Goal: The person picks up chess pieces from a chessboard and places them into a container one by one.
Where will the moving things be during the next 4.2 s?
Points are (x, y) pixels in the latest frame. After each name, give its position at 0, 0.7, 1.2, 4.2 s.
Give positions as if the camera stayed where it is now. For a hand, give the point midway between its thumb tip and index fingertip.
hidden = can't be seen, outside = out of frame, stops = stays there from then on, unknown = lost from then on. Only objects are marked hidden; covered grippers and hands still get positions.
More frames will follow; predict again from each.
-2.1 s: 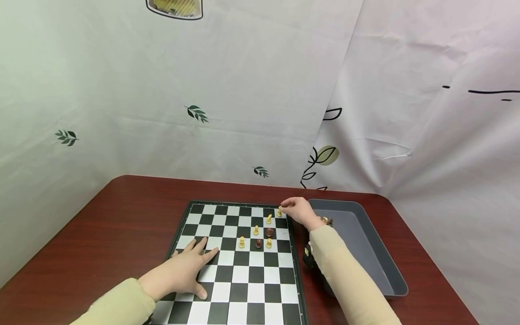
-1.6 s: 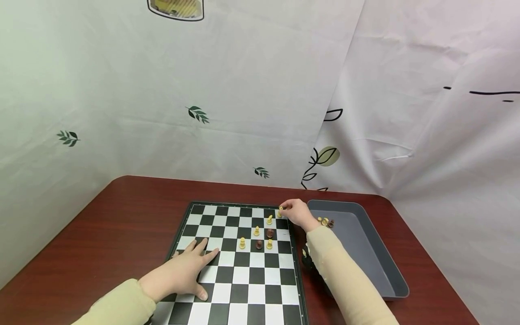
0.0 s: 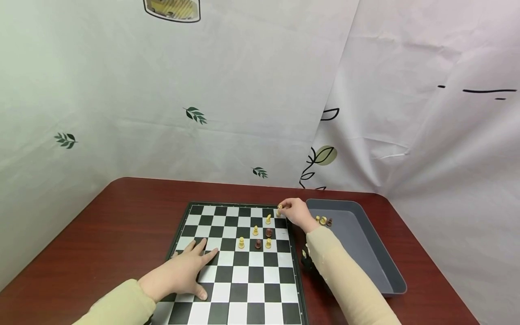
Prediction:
cream chess pawn: (279, 211) (281, 211) (285, 210) (318, 226)
right hand: (275, 212) (276, 213) (283, 210) (316, 228)

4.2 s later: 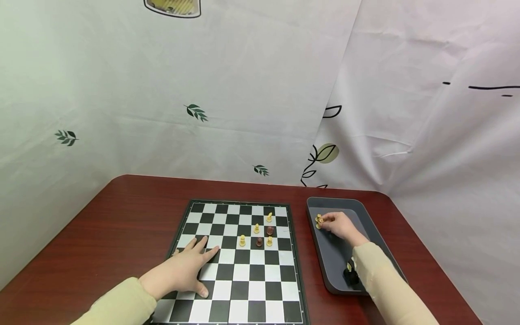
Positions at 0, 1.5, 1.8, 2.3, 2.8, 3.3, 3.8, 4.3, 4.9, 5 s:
right hand: (318, 227) (321, 221) (318, 218) (308, 214) (296, 212) (286, 213) (278, 215) (273, 215) (264, 217) (264, 217)

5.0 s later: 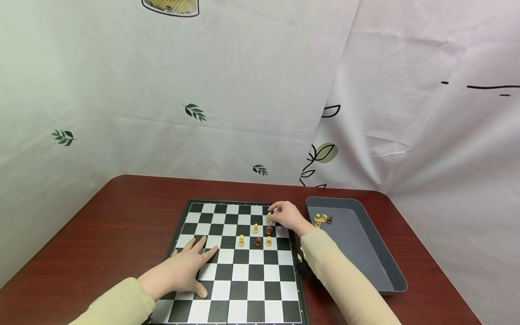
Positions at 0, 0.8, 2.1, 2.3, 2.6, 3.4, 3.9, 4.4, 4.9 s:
cream chess pawn: (269, 217) (269, 217) (270, 214) (272, 214) (274, 216) (291, 220) (310, 218) (323, 215) (327, 217)
right hand: (263, 217) (263, 221) (264, 217) (265, 218) (266, 221) (286, 223) (305, 221) (319, 218) (324, 220)

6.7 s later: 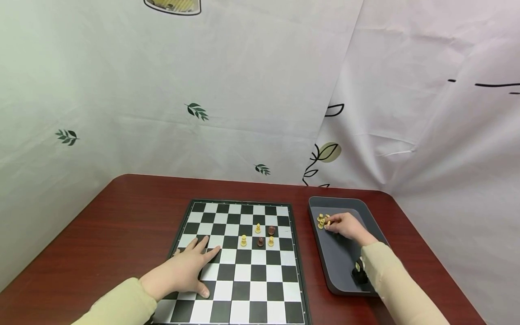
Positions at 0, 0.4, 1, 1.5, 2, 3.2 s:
right hand: (325, 228) (323, 228) (326, 224) (324, 219) (317, 217) (285, 216)

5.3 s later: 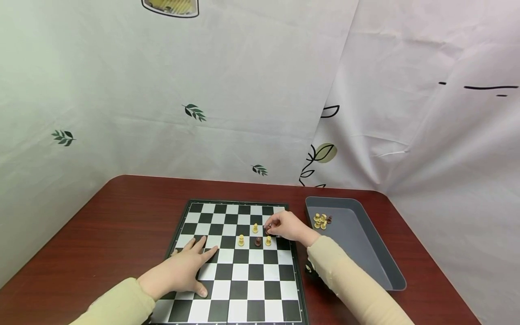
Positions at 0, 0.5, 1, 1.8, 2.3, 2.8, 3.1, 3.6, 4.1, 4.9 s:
dark brown chess piece: (268, 229) (268, 229) (269, 228) (274, 227) (288, 219) (304, 217) (316, 216) (329, 218) (332, 220) (331, 223)
right hand: (262, 233) (262, 233) (263, 231) (270, 229) (284, 222) (301, 218) (312, 217) (325, 219) (330, 222) (330, 227)

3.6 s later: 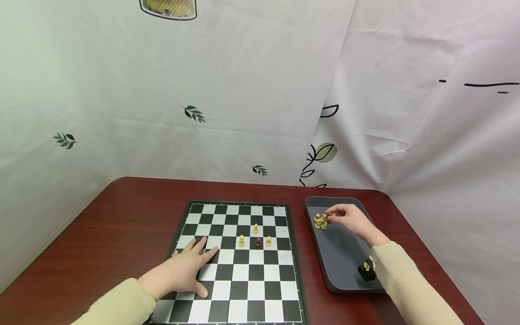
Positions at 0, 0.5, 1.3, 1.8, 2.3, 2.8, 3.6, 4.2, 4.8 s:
right hand: (325, 219) (331, 222) (331, 227) (331, 228) (330, 229) (329, 230) (330, 230) (334, 227) (329, 223)

